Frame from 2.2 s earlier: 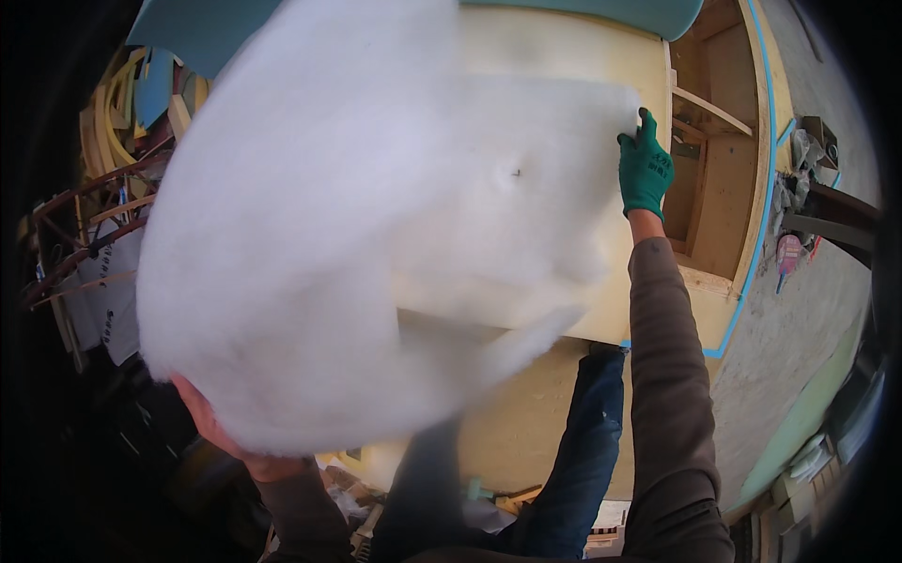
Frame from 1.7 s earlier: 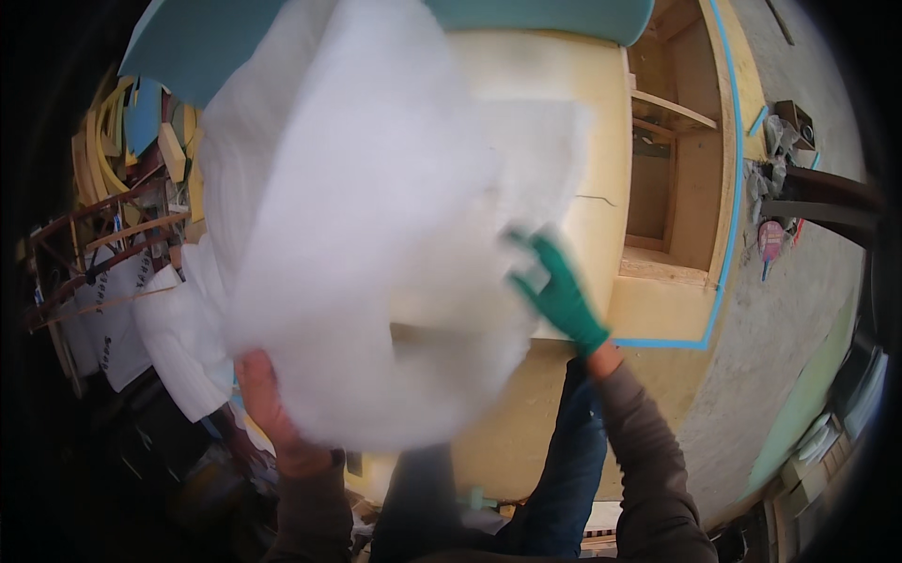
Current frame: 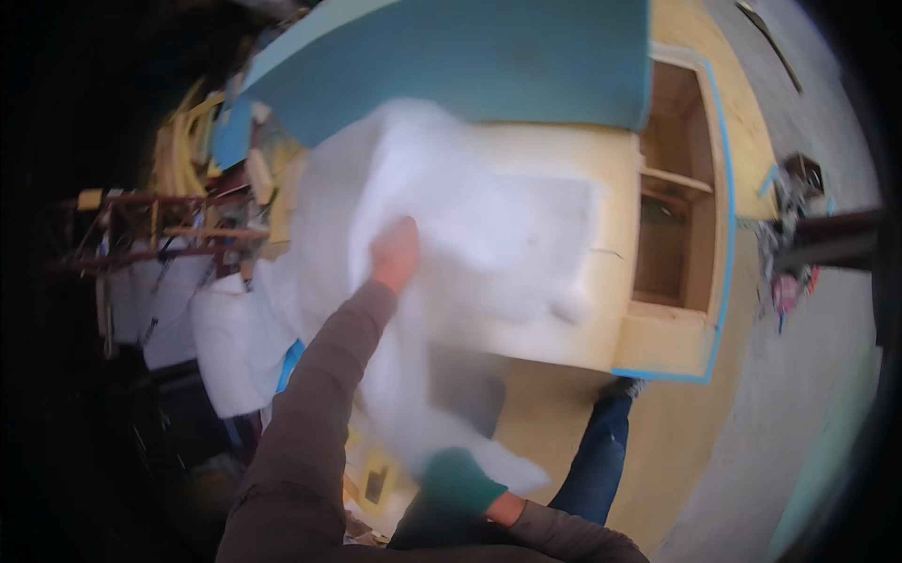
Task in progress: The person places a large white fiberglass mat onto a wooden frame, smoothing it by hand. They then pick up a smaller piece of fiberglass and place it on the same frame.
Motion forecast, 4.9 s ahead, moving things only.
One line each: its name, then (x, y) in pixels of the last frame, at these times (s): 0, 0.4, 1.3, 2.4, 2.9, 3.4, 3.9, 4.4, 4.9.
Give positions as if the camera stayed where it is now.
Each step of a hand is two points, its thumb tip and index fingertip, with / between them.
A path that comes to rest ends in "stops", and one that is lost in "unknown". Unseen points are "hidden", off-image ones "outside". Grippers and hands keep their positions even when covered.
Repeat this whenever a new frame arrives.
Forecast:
large white fiber mat: (395, 267) (266, 302) (272, 336) (507, 243) (494, 244) (515, 240) (506, 248) (520, 256) (520, 256)
left hand: (416, 247)/(416, 226) (146, 327)/(150, 326) (200, 70)/(208, 78) (617, 216)/(609, 212) (618, 215)/(610, 212) (624, 244)/(624, 229) (568, 274)/(571, 246) (601, 283)/(599, 251) (624, 274)/(624, 248)
right hand: (420, 479)/(425, 474) (292, 450)/(266, 415) (386, 481)/(381, 451) (523, 453)/(522, 450) (554, 421)/(556, 426) (577, 419)/(599, 410) (591, 340)/(604, 316) (602, 342)/(608, 319) (614, 389)/(632, 374)

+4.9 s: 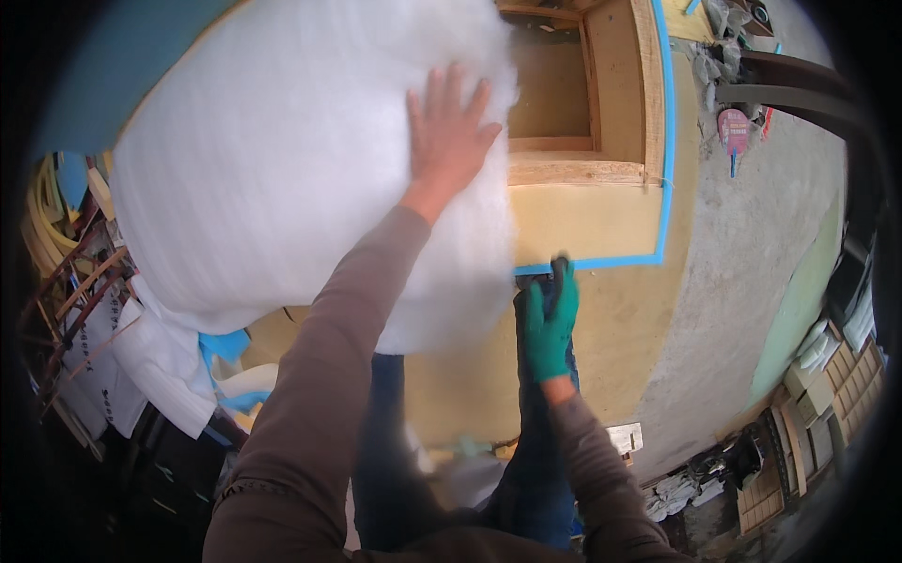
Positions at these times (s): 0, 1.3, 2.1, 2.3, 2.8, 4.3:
large white fiber mat: (317, 162) (335, 166) (273, 165) (273, 165) (273, 165) (240, 185)
left hand: (491, 123)/(482, 82) (468, 301)/(467, 294) (276, 442)/(280, 439) (271, 445)/(275, 442) (191, 384)/(195, 380) (136, 193)/(143, 172)
right hand: (526, 288)/(546, 262) (535, 273)/(547, 260) (290, 350)/(289, 328) (330, 387)/(334, 370) (345, 405)/(353, 395) (182, 315)/(191, 308)

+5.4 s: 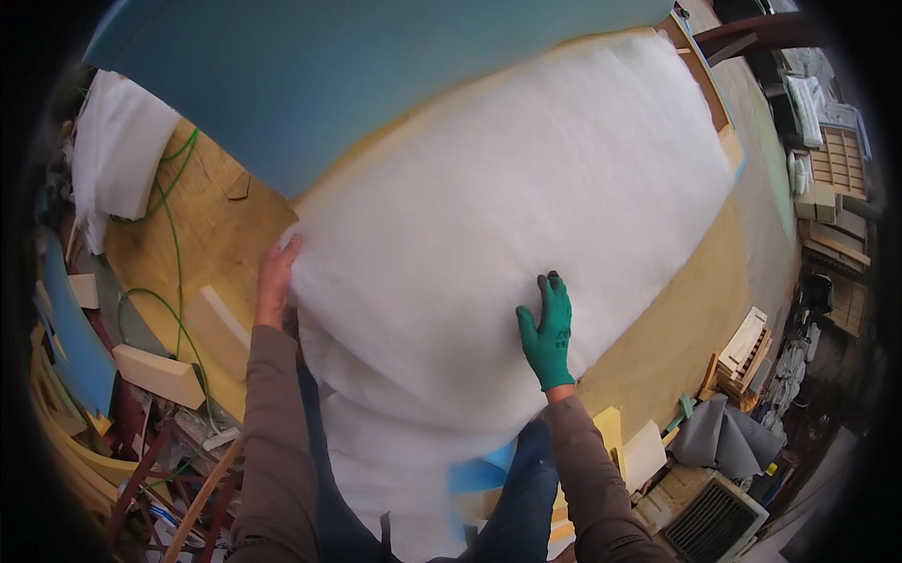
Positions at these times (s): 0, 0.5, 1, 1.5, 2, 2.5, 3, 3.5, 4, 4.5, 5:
large white fiber mat: (500, 218) (466, 242) (502, 242) (515, 238) (509, 261) stops
folded length of white fiber batting: (395, 486) (395, 486) (395, 486) (377, 460) (386, 451) (395, 447) (377, 461) (396, 489) (387, 488) (456, 511) (415, 540)
left hand: (296, 237)/(299, 232) (222, 284)/(224, 261) (311, 250)/(313, 250) (338, 279)/(333, 258) (379, 399)/(375, 380) (403, 362)/(393, 338) (403, 494)/(402, 471) (462, 446)/(446, 428) (466, 489)/(455, 450) (493, 473)/(464, 450) (484, 428)/(453, 415)
right hand: (521, 309)/(541, 278) (505, 259)/(537, 224) (455, 246)/(478, 210) (334, 257)/(344, 212) (340, 250)/(344, 207) (412, 306)/(431, 254) (386, 334)/(409, 291) (456, 411)/(472, 370) (491, 407)/(492, 370) (676, 383)/(671, 371) (614, 442)/(609, 428)

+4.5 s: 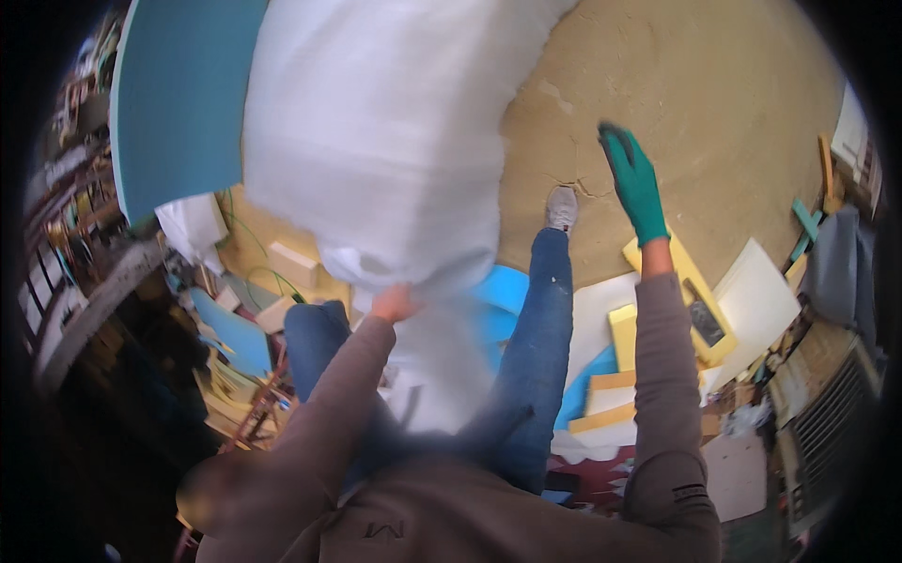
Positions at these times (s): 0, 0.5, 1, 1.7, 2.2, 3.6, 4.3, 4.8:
large white fiber mat: (388, 99) (388, 99) (388, 99) (421, 107) (423, 80) (387, 46) stops
folded length of white fiber batting: (437, 352) (379, 378) (392, 371) (393, 373) (392, 373) (419, 420) (447, 476) (414, 402)
left hand: (428, 303)/(409, 285) (420, 260)/(387, 254) (457, 260)/(440, 250) (453, 270)/(451, 271) (469, 289)/(445, 269) (428, 464)/(423, 466) (471, 448)/(467, 448) (474, 347)/(473, 341)
right hand: (608, 143)/(602, 128) (557, 257)/(553, 237) (406, 259)/(379, 240) (452, 275)/(423, 268) (462, 242)/(458, 248) (496, 289)/(477, 279) (464, 375)/(449, 365) (526, 237)/(528, 216)

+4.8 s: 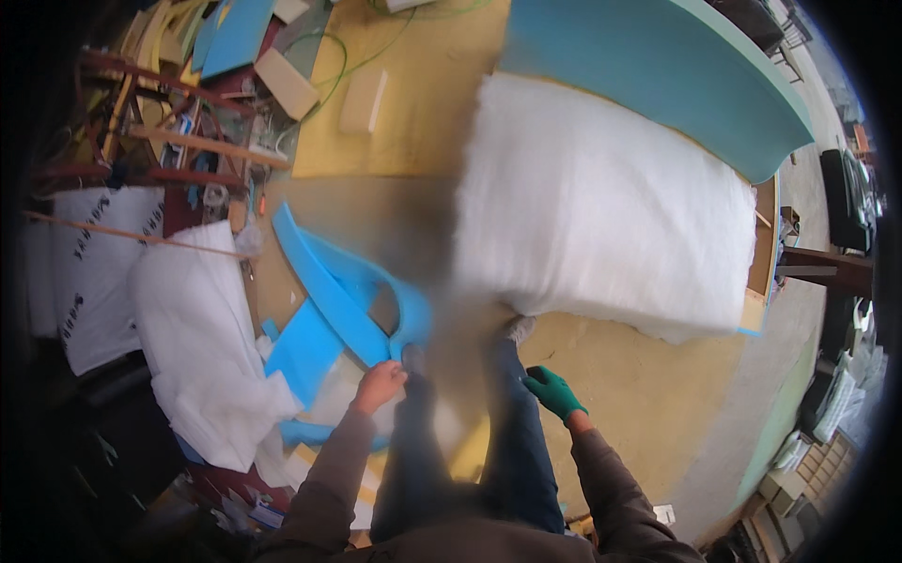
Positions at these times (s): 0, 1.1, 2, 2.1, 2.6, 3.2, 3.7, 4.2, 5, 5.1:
large white fiber mat: (606, 204) (561, 223) (537, 227) (535, 228) (573, 214) (559, 235) stops
left hand: (405, 371)/(400, 362) (476, 101)/(466, 105) (470, 85)/(464, 90) (470, 92)/(466, 96) (513, 116)/(518, 100) (571, 138)/(579, 120) (522, 165)/(525, 142) (586, 188)/(587, 162) (499, 142)/(489, 120) (540, 169)/(538, 144)
right hand: (527, 381)/(530, 370) (441, 317)/(433, 306) (439, 305)/(430, 295) (440, 302)/(430, 292) (429, 316)/(417, 311) (580, 233)/(607, 232) (568, 231)/(594, 231) (626, 219)/(647, 203) (643, 217)/(659, 208) (643, 213)/(657, 204)

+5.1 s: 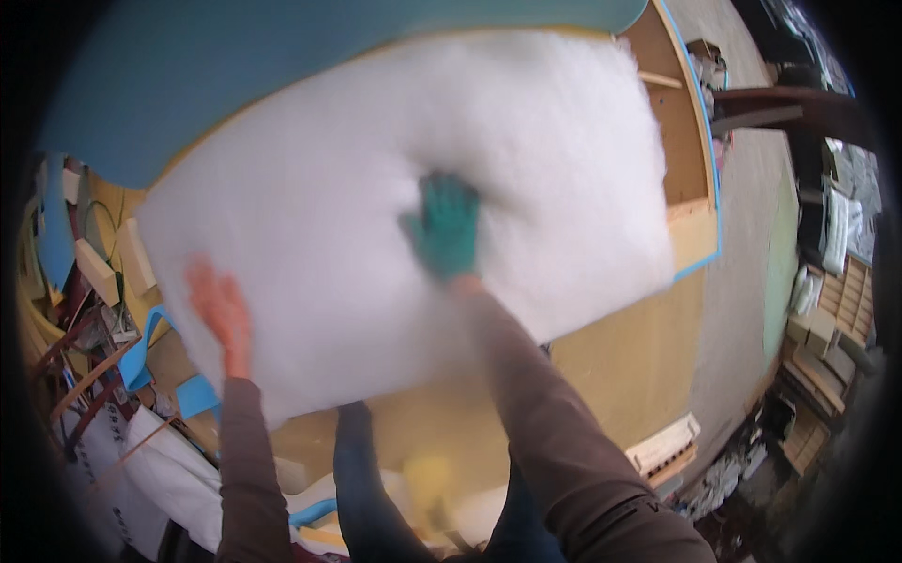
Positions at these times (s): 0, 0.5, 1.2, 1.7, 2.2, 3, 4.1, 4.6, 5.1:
left hand: (231, 275)/(206, 254) (442, 197)/(410, 163) (526, 166)/(509, 125) (549, 214)/(555, 181) (530, 229)/(528, 195) (551, 218)/(548, 193) (541, 194)/(539, 193) (536, 193)/(534, 194) (542, 203)/(541, 197)
right hand: (403, 217)/(428, 181) (568, 159)/(587, 128) (575, 152)/(589, 128) (576, 152)/(584, 131) (575, 152)/(583, 130) (580, 149)/(590, 127) (557, 159)/(572, 135) stops

